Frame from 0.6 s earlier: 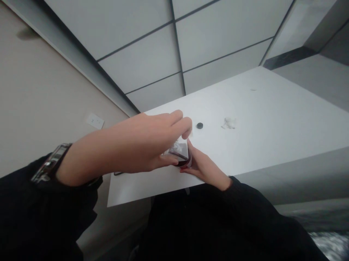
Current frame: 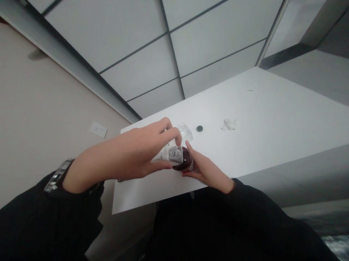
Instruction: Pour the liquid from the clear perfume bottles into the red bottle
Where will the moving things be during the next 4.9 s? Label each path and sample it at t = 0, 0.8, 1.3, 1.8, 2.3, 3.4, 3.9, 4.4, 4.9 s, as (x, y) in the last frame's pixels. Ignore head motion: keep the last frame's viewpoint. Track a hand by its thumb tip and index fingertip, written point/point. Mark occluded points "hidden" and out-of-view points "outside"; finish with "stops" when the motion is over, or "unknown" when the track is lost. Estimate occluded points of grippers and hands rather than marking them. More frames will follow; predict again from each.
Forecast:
red bottle: (186, 159) (189, 164) (182, 159) (186, 161) (188, 162) (185, 157) (193, 155) (195, 157) (196, 161)
clear square perfume bottle: (168, 152) (184, 161) (159, 152) (173, 153) (181, 154) (159, 166) (162, 166) stops
clear square perfume bottle: (185, 133) (185, 133) (185, 133) (185, 133) (185, 133) (185, 133) (185, 133) (183, 133) (169, 138)
left hand: (169, 162)/(178, 147) (179, 162)/(187, 149) (162, 162)/(169, 148) (172, 162)/(175, 150) (175, 162)/(179, 150) (159, 172)/(153, 151) (157, 151)/(149, 134) (185, 141)/(183, 126) (169, 144)/(171, 120)
right hand: (182, 175)/(186, 139) (182, 174)/(180, 146) (181, 175)/(185, 140) (181, 174)/(185, 140) (181, 174)/(182, 142) (184, 173)/(185, 143) (191, 170)/(195, 139) (194, 168)/(194, 144) (194, 167)/(195, 146)

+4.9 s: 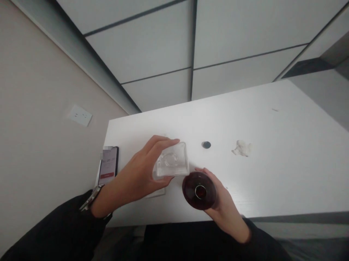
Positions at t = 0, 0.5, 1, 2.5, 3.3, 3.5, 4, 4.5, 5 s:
red bottle: (199, 191) (196, 178) stops
clear square perfume bottle: (172, 161) (166, 166) (165, 173) (165, 176) (165, 177) (166, 177) (167, 179) (168, 179) (169, 176)
left hand: (170, 172)/(180, 143) (169, 187)/(168, 157) (168, 192)/(180, 172) (166, 194)/(187, 178) (167, 195)/(186, 180) (168, 194)/(188, 178) (171, 198)/(195, 182) (170, 198)/(194, 181) (173, 197)/(197, 167)

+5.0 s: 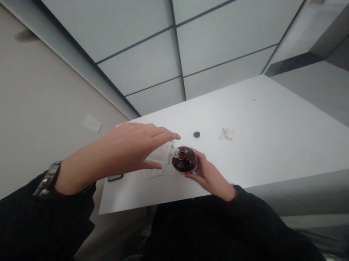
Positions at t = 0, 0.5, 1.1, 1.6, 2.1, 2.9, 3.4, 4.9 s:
clear square perfume bottle: (160, 152) (160, 151) (161, 151) (161, 150) (164, 150) (166, 153) (169, 155) hidden
left hand: (162, 163)/(178, 140) (158, 162)/(170, 138) (158, 160)/(172, 136) (158, 159)/(174, 137) (163, 160)/(177, 138) (165, 161)/(181, 140) (166, 161)/(185, 142) unknown

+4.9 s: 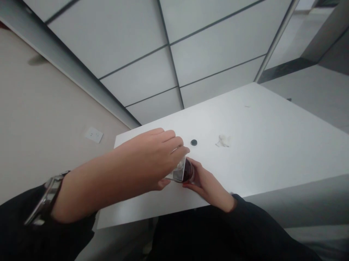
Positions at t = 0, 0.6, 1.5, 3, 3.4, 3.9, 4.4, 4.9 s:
clear square perfume bottle: hidden (157, 161) (158, 161) (179, 160) (165, 159) (177, 161) (158, 164) (147, 161)

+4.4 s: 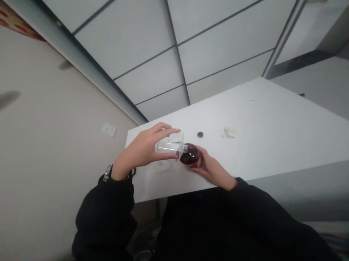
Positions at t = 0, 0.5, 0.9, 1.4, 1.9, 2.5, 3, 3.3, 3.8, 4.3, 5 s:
red bottle: (191, 155) (192, 156) (199, 155) (210, 153) (216, 153) (214, 172) (201, 170) (199, 169) (200, 167) (201, 166) (202, 164)
clear square perfume bottle: (163, 165) (163, 165) (163, 165) (163, 165) (164, 165) (186, 177) stops
clear square perfume bottle: (170, 146) (160, 146) (173, 143) (184, 150) stops
left hand: (177, 156)/(180, 132) (167, 151)/(159, 135) (175, 148)/(168, 136) (182, 160)/(178, 141) (168, 174)/(158, 157) (190, 187)/(180, 166) stops
right hand: (190, 168)/(191, 146) (189, 169)/(193, 146) (193, 164)/(200, 144) (202, 164)/(211, 144) (204, 166)/(213, 148) (210, 180)/(209, 159) (211, 174)/(197, 159) (211, 172)/(195, 159) (213, 170)/(193, 160) stops

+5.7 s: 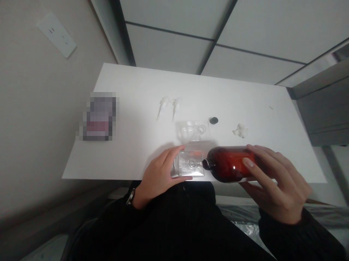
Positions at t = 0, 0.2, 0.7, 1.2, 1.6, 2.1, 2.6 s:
red bottle: (233, 164) (233, 163) (233, 163) (233, 164) (233, 163) (238, 163) (241, 163)

